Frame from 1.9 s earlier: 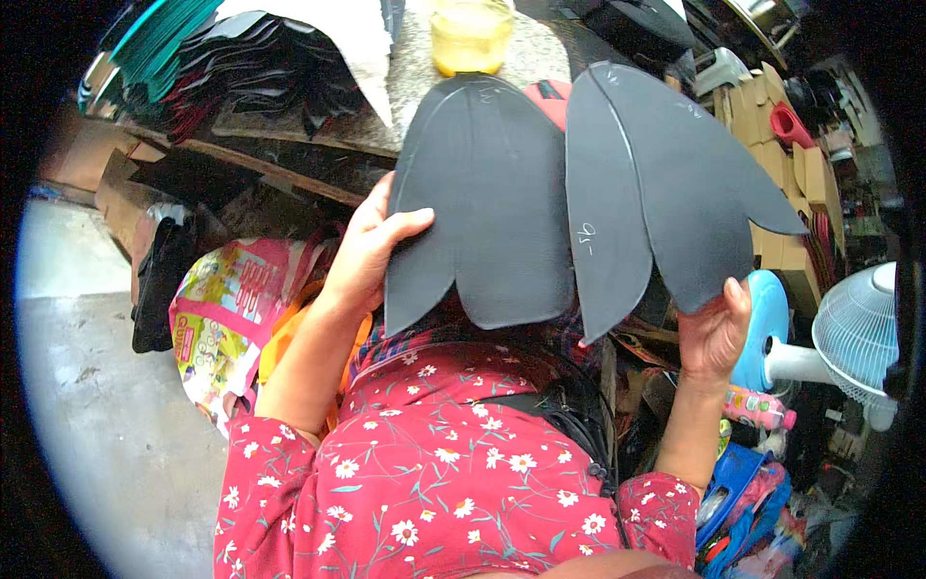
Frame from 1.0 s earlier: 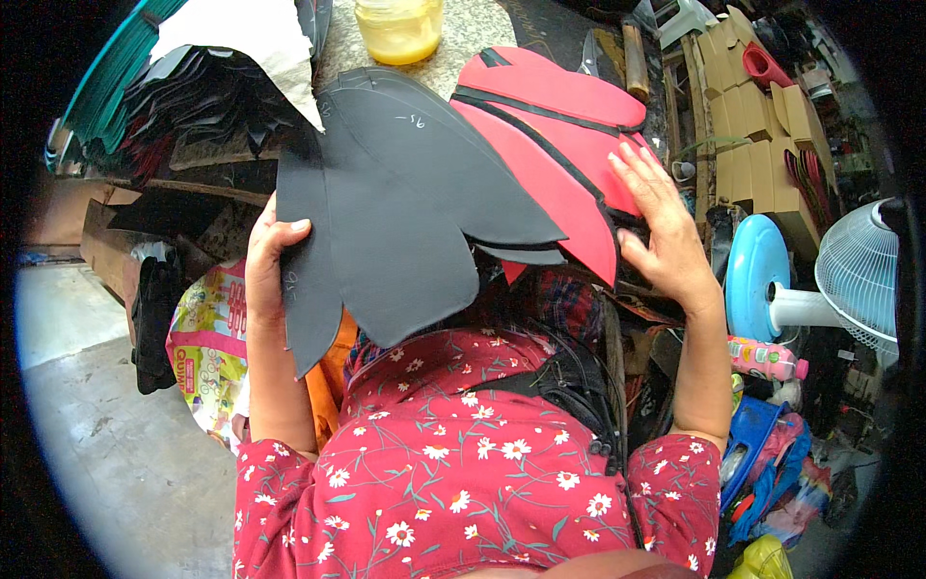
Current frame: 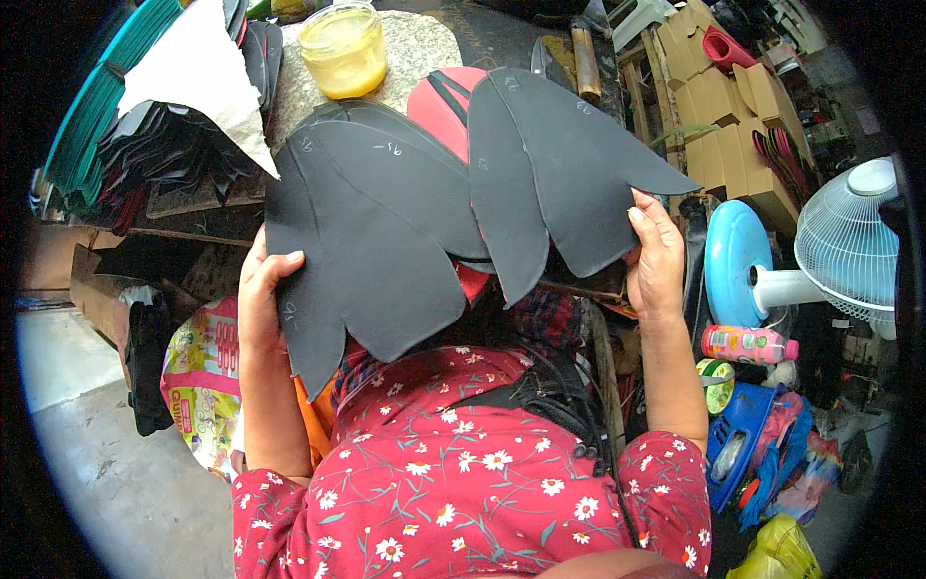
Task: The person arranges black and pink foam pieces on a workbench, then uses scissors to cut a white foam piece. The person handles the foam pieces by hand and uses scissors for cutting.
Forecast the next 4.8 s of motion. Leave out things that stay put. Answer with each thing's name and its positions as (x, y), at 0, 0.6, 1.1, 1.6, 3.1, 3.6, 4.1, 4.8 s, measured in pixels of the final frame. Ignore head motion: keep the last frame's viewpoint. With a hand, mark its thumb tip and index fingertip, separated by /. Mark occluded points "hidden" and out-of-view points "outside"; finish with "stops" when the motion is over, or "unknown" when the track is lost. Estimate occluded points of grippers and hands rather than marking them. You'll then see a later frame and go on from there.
stack of black and pink foam pieces: (362, 239) (362, 243) (360, 237) (370, 238) (380, 234) (383, 240) (367, 264) (398, 231)
black and pink foam piece: (369, 246) (369, 246) (366, 243) (378, 245) (388, 235) hidden hidden hidden
black and pink foam piece: (557, 166) (565, 160) (565, 180) (567, 170) (594, 64) (370, 234) (372, 241) (397, 217)
black and pink foam piece: (441, 104) (441, 104) (441, 104) (441, 104) (441, 104) (441, 104) (441, 104) (554, 141)
left hand: (297, 255)/(302, 207) (296, 254)/(300, 206) (291, 251)/(296, 208) (298, 255)/(303, 205) (315, 244)/(317, 207) (315, 242)/(313, 207) (270, 267)/(286, 219) (335, 230)/(333, 190)
right hand: (633, 209)/(623, 187) (618, 223)/(624, 183) (651, 217)/(625, 176) (648, 220)/(625, 183) (779, 148)/(768, 71) (558, 242)/(540, 226) (541, 246)/(535, 189) (645, 187)/(637, 162)

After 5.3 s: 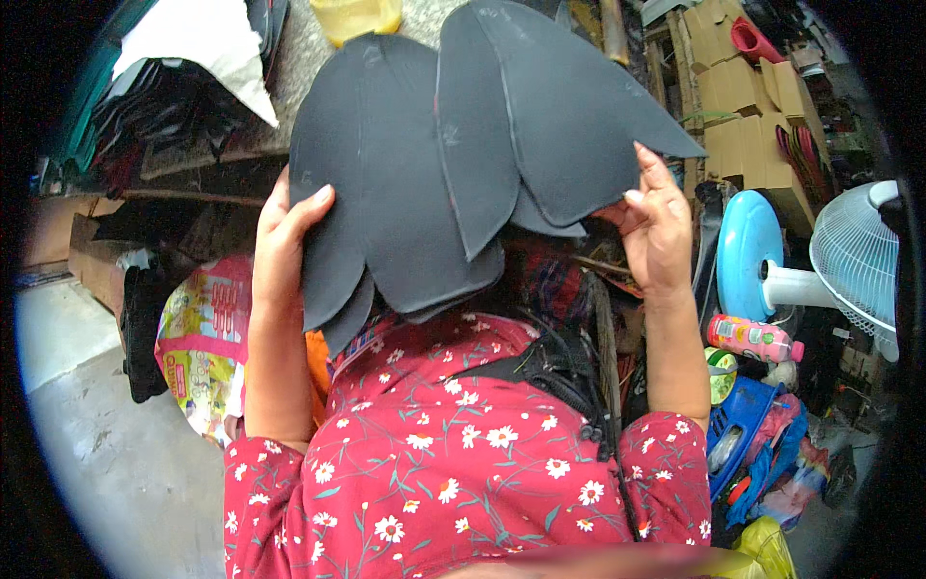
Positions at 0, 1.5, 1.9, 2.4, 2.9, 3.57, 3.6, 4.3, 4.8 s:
stack of black and pink foam pieces: (388, 188) (376, 181) (378, 183) (382, 185) (399, 182) (432, 167) (442, 165) (363, 198) (447, 111)
black and pink foam piece: (391, 174) (386, 167) (385, 167) (390, 169) (414, 162) (442, 173) (451, 166) (387, 200) (465, 119)
black and pink foam piece: (550, 123) (543, 109) (543, 115) (546, 121) (649, 24) hidden hidden hidden hidden
blue-handled scissors: (561, 21) (561, 21) (561, 21) (561, 21) (561, 21) (523, 7) (522, 7) outside outside
left hand: (327, 191)/(327, 152) (334, 190)/(336, 149) (331, 193)/(330, 154) (337, 186)/(335, 148) (328, 168)/(347, 145) (358, 205)/(330, 127) (363, 203)/(332, 119) (302, 257)/(271, 177) (346, 153)/(329, 95)
right hand: (633, 189)/(623, 137) (619, 200)/(616, 143) (620, 201)/(615, 144) (623, 181)/(624, 135) (742, 189)/(749, 130) (726, 242)/(619, 135) (760, 255)/(607, 145) (520, 58)/(510, 35) (716, 135)/(584, 96)

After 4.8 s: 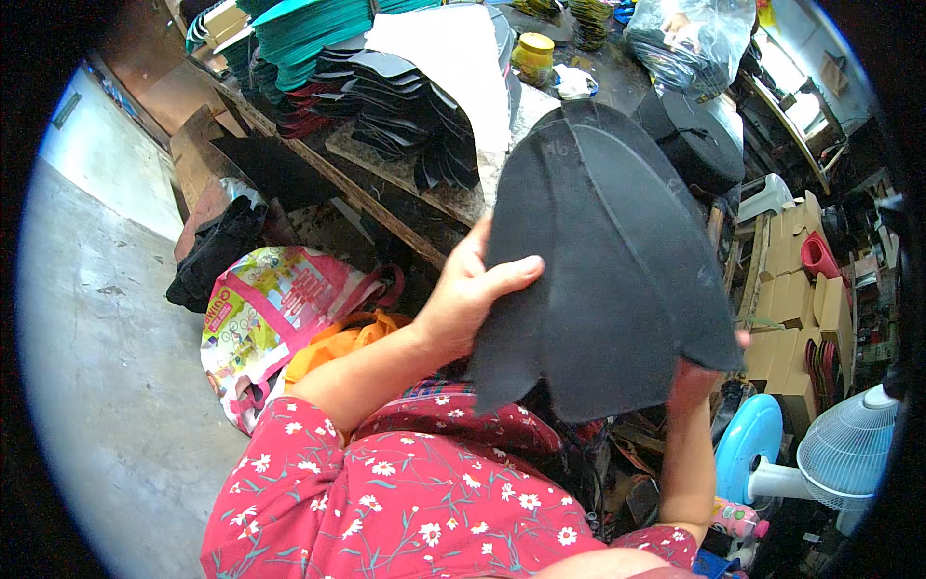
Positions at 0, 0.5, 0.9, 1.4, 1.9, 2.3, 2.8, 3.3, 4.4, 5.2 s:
stack of black and pink foam pieces: (600, 268) (718, 279) (660, 272) (649, 291) (649, 291) (649, 291) (649, 291) (649, 291) (646, 311) (640, 313)
black and pink foam piece: (600, 275) (717, 285) hidden hidden hidden hidden hidden hidden hidden hidden
black and pink foam piece: hidden hidden (661, 269) (649, 287) (649, 287) (649, 287) (649, 287) (649, 287) (648, 306) (642, 308)
clear jar of yellow glue: (569, 147) (569, 147) (569, 147) (569, 147) (575, 143) (610, 154) (625, 175) (577, 135) (565, 145) (565, 145)
left hand: (539, 263)/(530, 210) (640, 325)/(628, 266) (604, 288)/(611, 246) (579, 293)/(590, 259) (595, 192)/(537, 104) (598, 182)/(603, 113) (610, 192)/(641, 150) (596, 170)/(550, 90) (592, 283)/(610, 246) (597, 275)/(602, 237)
right hand: (750, 340)/(672, 286) (746, 344)/(766, 332) (631, 353)/(647, 293) (638, 339)/(662, 279) (597, 164)/(624, 103) (599, 216)/(613, 149) (594, 217)/(596, 209) (658, 180)/(644, 198) (708, 311)/(709, 280) (678, 253)/(655, 232)

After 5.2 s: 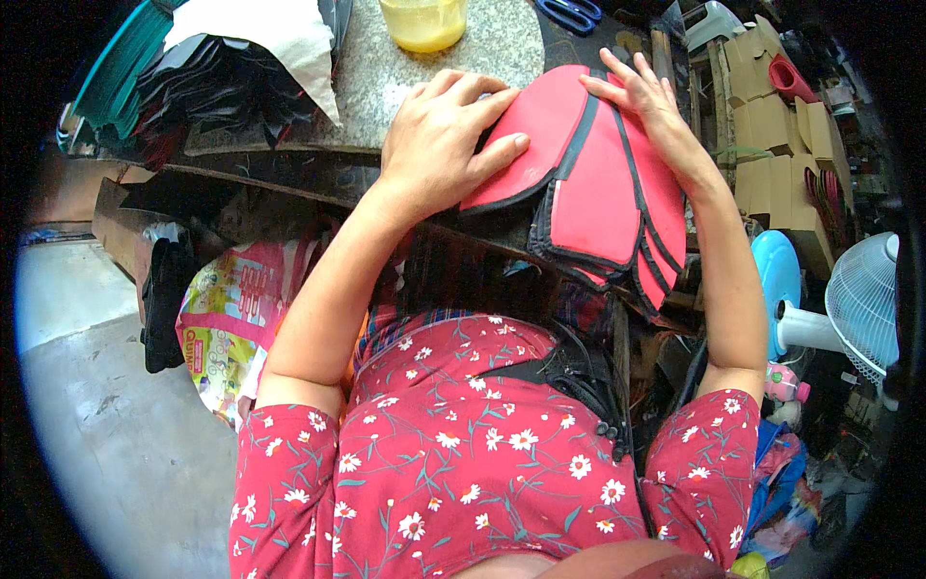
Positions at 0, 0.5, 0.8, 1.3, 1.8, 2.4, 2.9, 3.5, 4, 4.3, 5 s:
black and pink foam piece: (586, 174) (586, 174) (586, 174) (586, 174) (586, 174) (595, 124) outside outside stops
clear jar of yellow glue: (424, 20) (424, 20) (424, 20) (424, 20) (424, 20) (424, 20) (424, 20) outside (484, 4) (456, 22) (456, 22)
left hand: (522, 142)/(512, 95) (519, 140)/(512, 94) (515, 141)/(511, 94) (515, 141)/(510, 96) (512, 139)/(505, 95) (506, 133)/(510, 80) (489, 101)/(476, 35) (490, 39)/outside (506, 41)/outside (475, 19)/outside (537, 118)/(524, 97)
right hand: (621, 87)/(586, 70) (613, 200)/(556, 176) (631, 93)/(613, 65) (643, 95)/(598, 75) (664, 238)/(619, 186) (699, 189)/(725, 115) (718, 21)/(760, 13) (520, 59)/outside (562, 54)/(558, 33) (684, 86)/(651, 73) (610, 106)/(598, 83)

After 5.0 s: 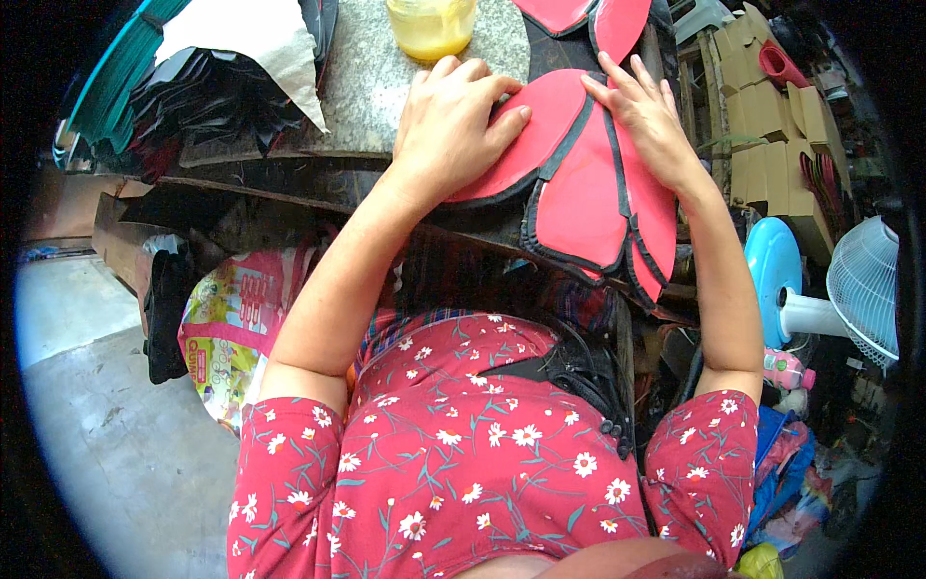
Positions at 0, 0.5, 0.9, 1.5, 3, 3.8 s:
black and pink foam piece: (579, 171) (579, 171) (579, 171) (579, 171) outside outside
clear jar of yellow glue: (433, 26) (433, 26) (433, 26) (433, 26) (433, 26) (430, 7)
left hand: (526, 114)/(512, 94) (521, 113)/(507, 91) (517, 114)/(503, 92) (513, 111)/(493, 93) (464, 80)/(462, 64) (478, 35)/outside
right hand: (599, 99)/(587, 76) (655, 158)/(566, 159) (582, 136)/(615, 89) (624, 225)/(604, 164) unknown

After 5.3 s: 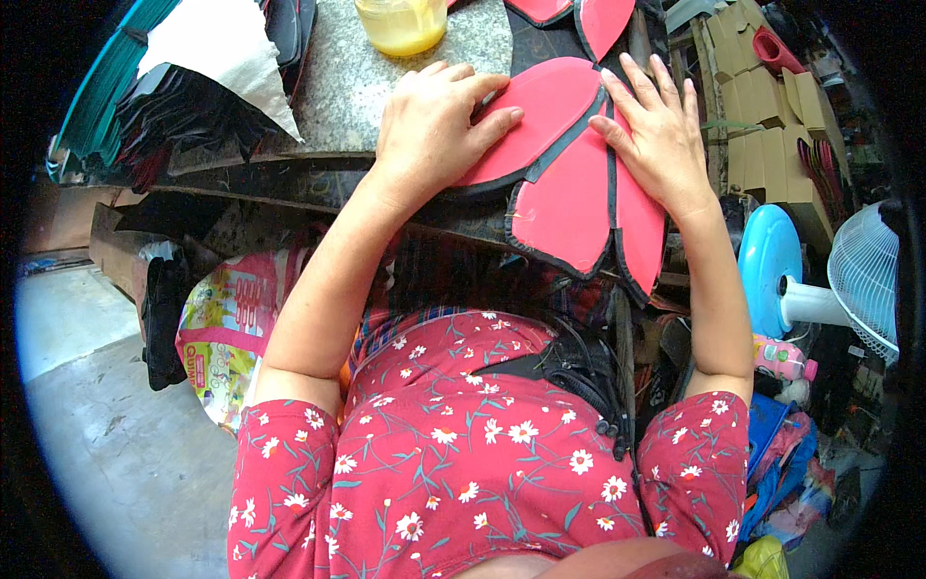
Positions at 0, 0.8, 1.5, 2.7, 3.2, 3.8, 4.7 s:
black and pink foam piece: (572, 162) (572, 162) (572, 162) (572, 162) (572, 162) (572, 162) outside
clear jar of yellow glue: (402, 23) (402, 23) (467, 6) (395, 21) stops
left hand: (518, 118)/(497, 88) (518, 114)/(507, 91) (471, 49)/outside (517, 122)/(489, 84) (515, 122)/(491, 89) (510, 126)/(495, 98) (477, 90)/(487, 64)
right hand: (593, 118)/(612, 72) (530, 253)/(528, 173) (514, 75)/(483, 1) (599, 131)/(619, 83) (650, 151)/(597, 122) (666, 244)/(621, 207) unknown

